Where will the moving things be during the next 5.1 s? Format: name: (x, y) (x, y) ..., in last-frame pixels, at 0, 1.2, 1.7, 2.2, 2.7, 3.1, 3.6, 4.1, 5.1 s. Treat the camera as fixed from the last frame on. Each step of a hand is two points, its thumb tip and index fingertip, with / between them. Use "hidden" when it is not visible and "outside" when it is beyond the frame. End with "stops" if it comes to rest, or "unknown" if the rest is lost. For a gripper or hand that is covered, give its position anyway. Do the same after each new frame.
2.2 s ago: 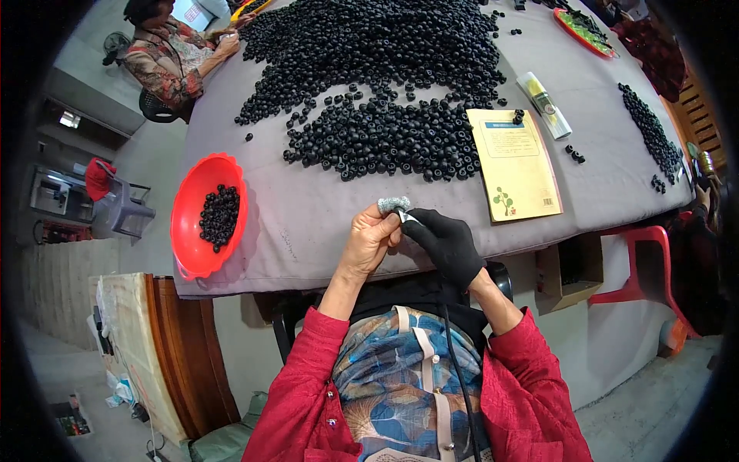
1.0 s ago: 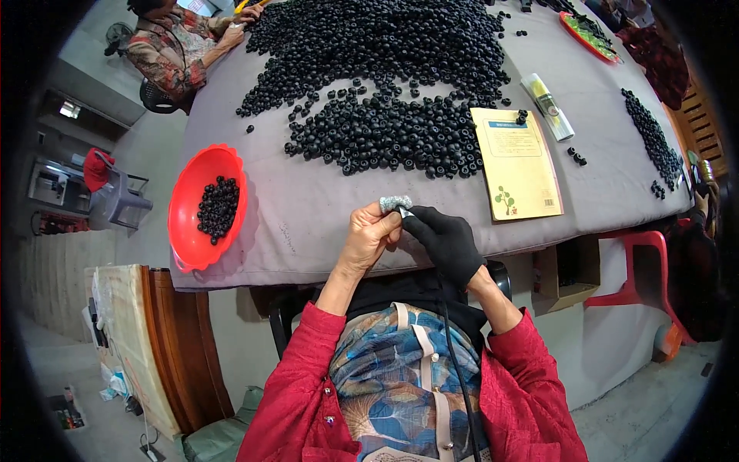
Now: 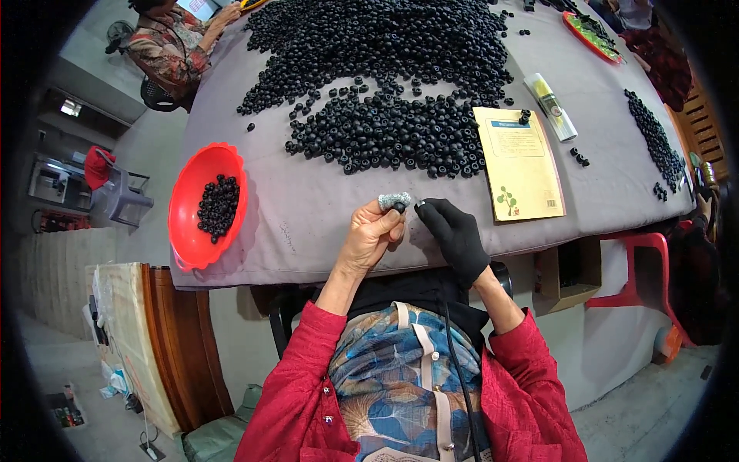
left hand: (396, 210)/(405, 204) (237, 208)/(230, 194) (348, 181)/(344, 170) (352, 172)/(346, 164) (397, 200)/(403, 195) (406, 213)/(415, 205) (402, 210)/(407, 206) stops
right hand: (424, 225)/(417, 208) (416, 213)/(421, 204) (414, 214)/(420, 204) (413, 217)/(420, 206) (416, 219)/(419, 206) (416, 216)/(420, 206) (422, 213)/(424, 196) (415, 226)/(411, 211) (415, 226)/(410, 211)

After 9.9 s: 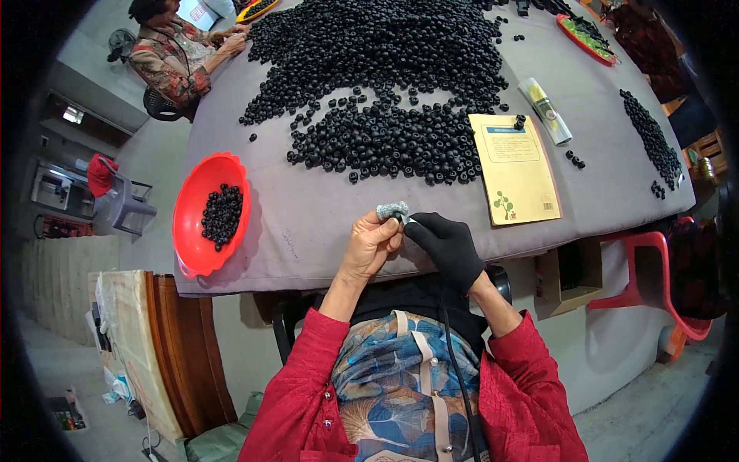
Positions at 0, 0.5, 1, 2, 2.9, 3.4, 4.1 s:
small white-handled trimming knife: (409, 221) (408, 222) (409, 220) (426, 216) (419, 207) (429, 210) (423, 215)
small black bead: (398, 216) (399, 216) (399, 214) (401, 216) (396, 222) (295, 214) hidden
left hand: (395, 219)/(402, 212) (395, 220)/(402, 211) (392, 217)/(401, 210) (392, 217)/(400, 215) (396, 218)/(402, 221) (294, 220)/(295, 210) (359, 184)/(351, 178)
right hand: (414, 232)/(408, 222) (412, 231)/(407, 221) (412, 231)/(407, 221) (413, 223)/(411, 214) (411, 209)/(415, 200) (417, 214)/(425, 200) (410, 219)/(419, 203)

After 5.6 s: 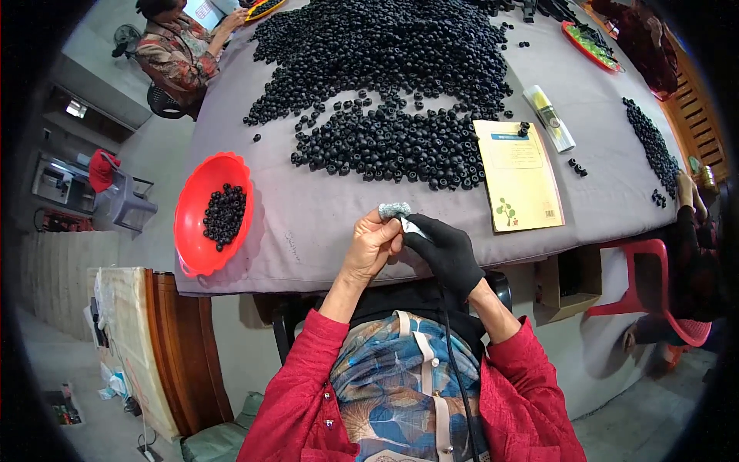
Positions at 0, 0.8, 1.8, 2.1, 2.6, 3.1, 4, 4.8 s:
left hand: (397, 218)/(404, 213) (397, 218)/(403, 214) (399, 221)/(407, 217) (401, 222)/(410, 216) (397, 219)/(405, 217) (396, 220)/(404, 215) (397, 225)/(403, 219) (330, 180)/(324, 177)

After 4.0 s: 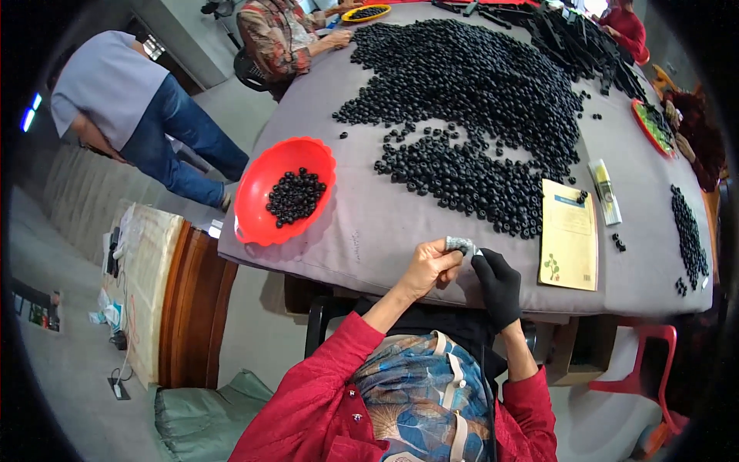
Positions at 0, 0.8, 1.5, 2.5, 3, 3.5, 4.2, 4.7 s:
small black bead: hidden hidden hidden (447, 231) (463, 248) stops
left hand: (458, 252)/(464, 248) (405, 194)/(400, 190) (409, 193)/(405, 183) (441, 224)/(449, 225) (463, 248)/(473, 245) stops

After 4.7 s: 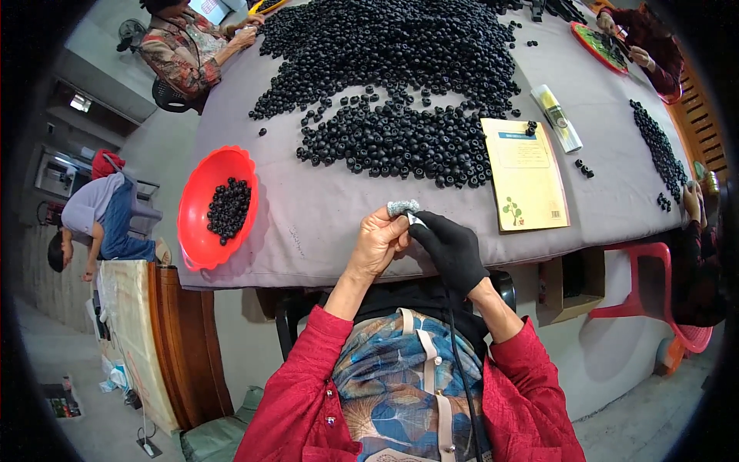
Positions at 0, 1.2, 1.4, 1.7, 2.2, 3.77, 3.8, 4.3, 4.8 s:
left hand: (406, 214)/(414, 211) (406, 219)/(415, 215) (408, 220)/(417, 215) (406, 218)/(414, 212) (405, 218)/(412, 212) (358, 181)/(354, 173) (359, 179)/(354, 171) (364, 179)/(359, 171) (408, 215)/(415, 209)

